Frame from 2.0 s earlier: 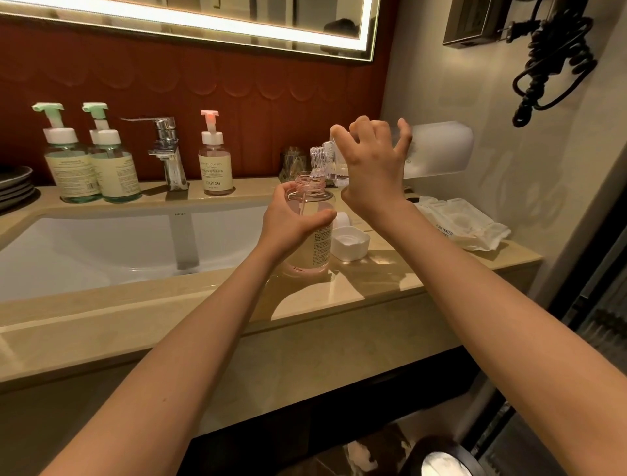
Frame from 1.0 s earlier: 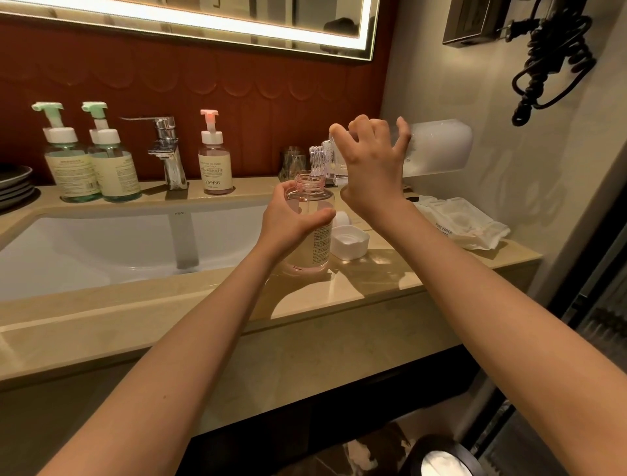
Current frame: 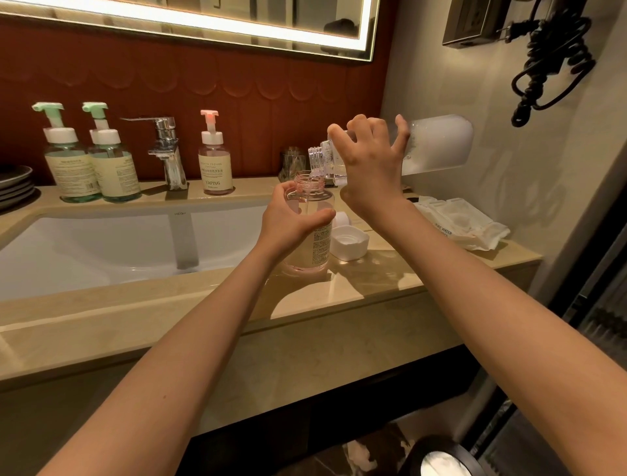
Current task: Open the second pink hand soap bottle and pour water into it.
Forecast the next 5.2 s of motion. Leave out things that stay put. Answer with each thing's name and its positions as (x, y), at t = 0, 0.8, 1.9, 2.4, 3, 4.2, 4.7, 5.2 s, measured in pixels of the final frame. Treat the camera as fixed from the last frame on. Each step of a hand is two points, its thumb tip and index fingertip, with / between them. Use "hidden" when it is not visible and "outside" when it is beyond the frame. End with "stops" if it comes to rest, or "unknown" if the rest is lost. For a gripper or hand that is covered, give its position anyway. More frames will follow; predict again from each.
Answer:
clear plastic water bottle: (404, 149) (402, 146) (403, 141) (403, 136) (401, 130) (398, 119) (398, 118) (399, 123)
right hand: (357, 171)/(334, 125) (360, 173)/(335, 130) (361, 170)/(333, 129) (359, 172)/(335, 133) (354, 168)/(332, 131) (349, 173)/(326, 140) (348, 175)/(326, 141) (352, 170)/(330, 137)

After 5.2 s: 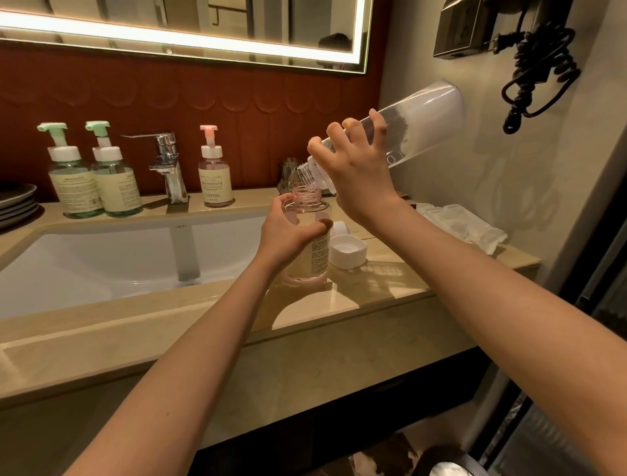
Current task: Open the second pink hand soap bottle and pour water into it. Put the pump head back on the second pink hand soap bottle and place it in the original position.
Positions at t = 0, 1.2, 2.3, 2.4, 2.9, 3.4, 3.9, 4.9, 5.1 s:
pink hand soap bottle: (307, 241) (307, 239) (307, 239) (307, 239) (305, 239) (286, 239) stops
pink and white pump head: (338, 228) (338, 228) (338, 228) (338, 228) (338, 228) (316, 236) (311, 202) (298, 90) (295, 59)
clear plastic water bottle: (392, 135) (364, 209) (387, 206) (387, 207) (390, 195) stops
left hand: (329, 217)/(291, 190) (331, 217)/(292, 190) (329, 215)/(290, 190) (329, 215)/(290, 190) (326, 218)/(292, 191) (308, 220)/(276, 191) stops
right hand: (348, 181)/(326, 150) (338, 212)/(345, 170) (369, 192)/(407, 169) (368, 193)/(412, 169) (362, 191)/(345, 169) (318, 238)/(312, 226) (316, 239)/(311, 228) (285, 59)/(306, 39) (290, 21)/outside

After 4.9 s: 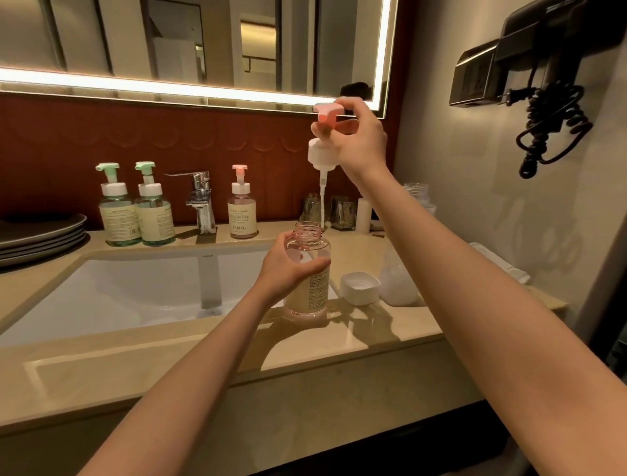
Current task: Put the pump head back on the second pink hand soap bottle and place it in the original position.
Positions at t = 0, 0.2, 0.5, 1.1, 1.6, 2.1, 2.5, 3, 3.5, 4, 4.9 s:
pink and white pump head: (324, 144) (323, 120) (313, 139) (305, 216) stops
left hand: (328, 257)/(297, 228) (330, 257)/(298, 228) (331, 257)/(298, 229) (328, 256)/(299, 230) (328, 255)/(300, 230) (326, 257)/(299, 230) (329, 261)/(305, 235) (329, 259)/(300, 228) (328, 259)/(300, 230) (325, 256)/(294, 230) (316, 264)/(300, 247)
right hand: (314, 118)/(333, 101) (320, 90)/(337, 70) (302, 107)/(320, 95) (293, 207)/(307, 186) (304, 236)/(296, 217) (286, 240)/(295, 219) (279, 233)/(313, 210) (285, 227)/(313, 218) (287, 230)/(308, 216) (285, 226)/(295, 220) (293, 220)/(310, 209)

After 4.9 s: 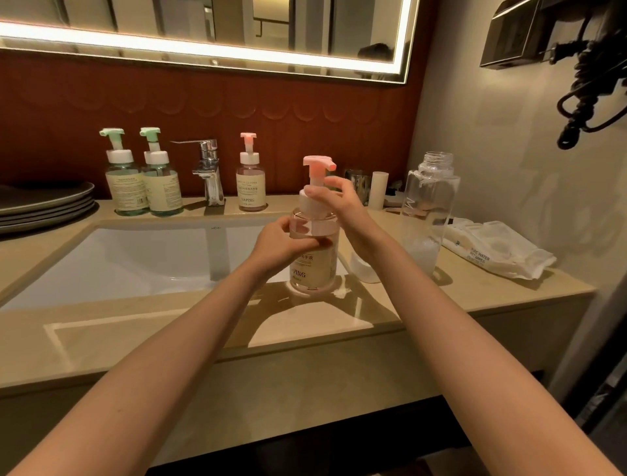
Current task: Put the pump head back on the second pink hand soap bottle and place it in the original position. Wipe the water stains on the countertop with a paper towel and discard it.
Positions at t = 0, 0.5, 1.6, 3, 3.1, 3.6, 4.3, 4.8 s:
pink hand soap bottle: (315, 250) (286, 208) (285, 184) stops
pink and white pump head: (315, 184) (282, 152) stops
white bottle cap: (364, 268) (364, 268) (364, 268) (364, 268) (364, 268) (364, 268) (365, 266) (357, 167)
left hand: (327, 238)/(309, 220) (305, 187)/(271, 187) (278, 171)/(282, 179) (280, 179)/(282, 187) (281, 178)/(283, 187) (316, 191)/(317, 186) (329, 209)/(333, 203) (314, 148)/(329, 175)
right hand: (303, 189)/(321, 179) (279, 221)/(302, 200) (279, 185)/(299, 182) (290, 201)/(295, 191) (296, 206)/(294, 197) (318, 219)/(314, 211) (378, 276)/(350, 254) (342, 182)/(351, 137)

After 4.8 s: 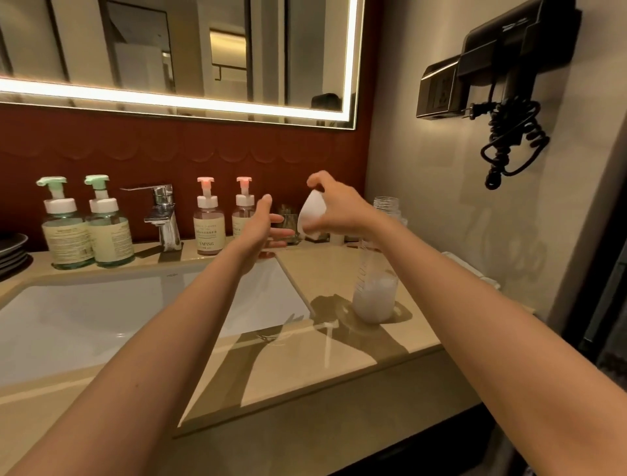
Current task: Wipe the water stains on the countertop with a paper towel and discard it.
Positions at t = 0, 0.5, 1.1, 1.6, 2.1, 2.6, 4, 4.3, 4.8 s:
clear plastic water bottle: (378, 265) (378, 265) (351, 259) (343, 261) (343, 260) (343, 259) (336, 258) (339, 258) (335, 250)
white bottle cap: (312, 214) (372, 176) (358, 195) (345, 202) (345, 200) (347, 201) (335, 200) stops
left hand: (270, 196)/(288, 219) (365, 225)/(347, 211) (373, 240)/(343, 212) (362, 241)/(331, 208) (362, 241)/(330, 208) (361, 241)/(331, 209) (355, 238)/(324, 210) (355, 235)/(321, 213) (355, 254)/(321, 232)
right hand: (299, 228)/(305, 184) (365, 174)/(385, 162) (350, 198)/(363, 182) (315, 186)/(346, 190) (318, 190)/(346, 180) (319, 192)/(350, 174) (317, 205)/(321, 193) (317, 200)/(329, 188) (316, 206)/(355, 181)

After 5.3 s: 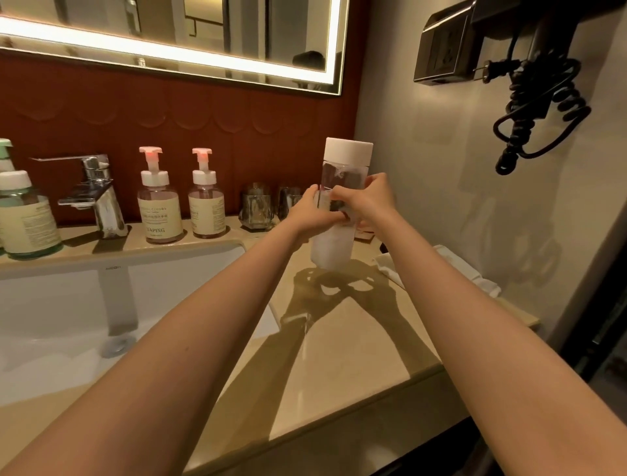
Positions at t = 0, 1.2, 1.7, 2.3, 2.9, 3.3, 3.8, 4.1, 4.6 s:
clear plastic water bottle: (339, 209) (344, 197) (349, 191) stops
white paper wipe: hidden hidden hidden (443, 261) (437, 215) (408, 225) (353, 240) (328, 237) (320, 242)
left hand: (348, 213)/(316, 187) (340, 220)/(333, 210) (397, 225)/(402, 221) (418, 261)/(423, 253) (432, 234)/(421, 235) (386, 213)/(386, 207) (347, 213)/(348, 224) (333, 203)/(335, 212) (312, 229)/(309, 227)
right hand: (332, 186)/(361, 178) (340, 203)/(369, 189) (424, 223)/(414, 222) (444, 249)/(443, 252) (448, 196)/(449, 196) (413, 198)/(412, 202) (369, 202)/(364, 207) (358, 190)/(345, 207) (343, 192)/(341, 203)

